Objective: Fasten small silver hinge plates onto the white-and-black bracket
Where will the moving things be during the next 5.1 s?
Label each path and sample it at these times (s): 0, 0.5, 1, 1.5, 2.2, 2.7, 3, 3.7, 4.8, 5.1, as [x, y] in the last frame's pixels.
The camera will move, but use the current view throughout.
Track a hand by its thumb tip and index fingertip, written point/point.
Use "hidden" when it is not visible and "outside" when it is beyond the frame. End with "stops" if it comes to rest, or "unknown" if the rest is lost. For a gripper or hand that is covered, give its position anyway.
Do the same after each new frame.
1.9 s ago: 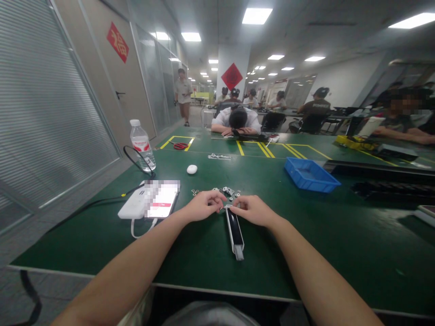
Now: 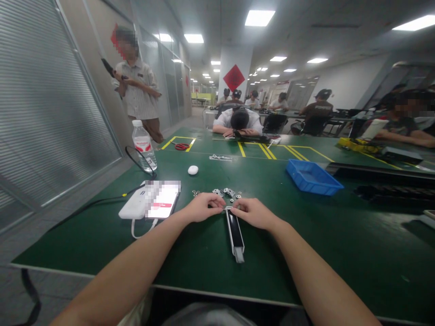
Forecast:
right hand: [231, 210]/[234, 214] [231, 209]/[234, 213] [231, 209]/[234, 213] [231, 209]/[234, 213] [231, 209]/[234, 213] [231, 209]/[234, 213] [231, 209]/[233, 213] [244, 201]/[239, 194] [248, 199]/[248, 202] [243, 192]/[242, 195]

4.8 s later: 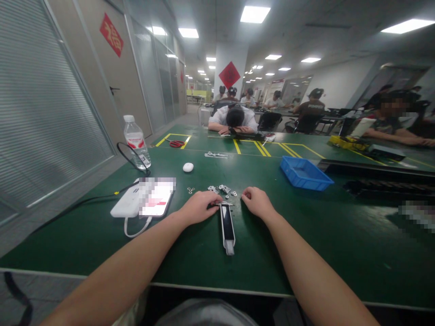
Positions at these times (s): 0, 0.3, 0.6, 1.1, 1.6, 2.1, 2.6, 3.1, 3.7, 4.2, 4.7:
left hand: [217, 208]/[222, 205] [218, 205]/[224, 199] [222, 201]/[222, 202] [220, 199]/[221, 202] [221, 200]/[220, 202] [221, 200]/[221, 202] [219, 202]/[223, 200] [215, 205]/[220, 202] stops
right hand: [243, 196]/[243, 198] [238, 188]/[237, 191] [223, 197]/[225, 199] [222, 198]/[225, 202] [222, 199]/[222, 203] [223, 201]/[223, 206] [227, 204]/[227, 202] [233, 208]/[233, 206] stops

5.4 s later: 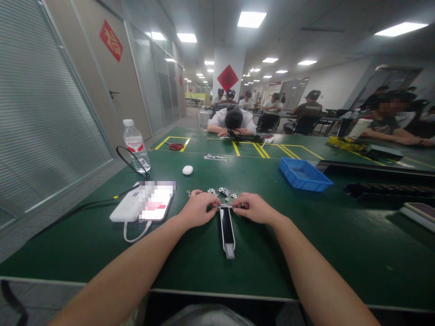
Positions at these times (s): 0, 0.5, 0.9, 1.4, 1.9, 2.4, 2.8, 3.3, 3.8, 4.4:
right hand: [235, 210]/[231, 209] [231, 210]/[227, 208] [230, 212]/[225, 209] [239, 209]/[231, 200] [240, 204]/[234, 198] [240, 203]/[238, 200] [240, 203]/[238, 202] [241, 204]/[243, 206] [231, 202]/[233, 201] [224, 205]/[227, 196]

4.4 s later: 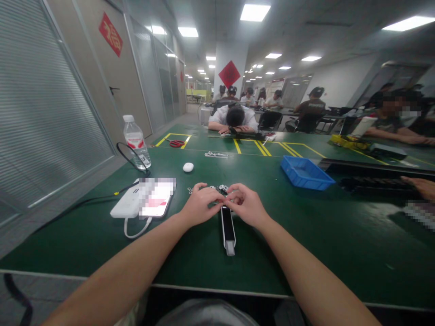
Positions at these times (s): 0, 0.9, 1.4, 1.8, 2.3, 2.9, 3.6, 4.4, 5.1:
left hand: [221, 203]/[223, 203] [209, 199]/[212, 198] [210, 204]/[214, 203] [211, 206]/[215, 205] [212, 207]/[216, 206] stops
right hand: [225, 203]/[228, 194] [233, 202]/[230, 199] [238, 206]/[231, 201] [237, 206]/[230, 204] stops

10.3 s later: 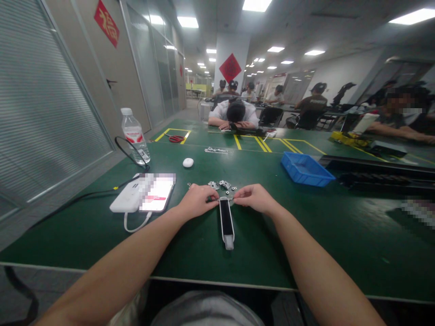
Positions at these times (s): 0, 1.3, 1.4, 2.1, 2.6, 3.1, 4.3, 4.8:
right hand: [234, 202]/[234, 199] [231, 203]/[231, 201] [230, 203]/[230, 201] [233, 204]/[231, 202] [231, 204]/[231, 203] [243, 197]/[233, 189] [240, 196]/[239, 194] [240, 195]/[237, 192]

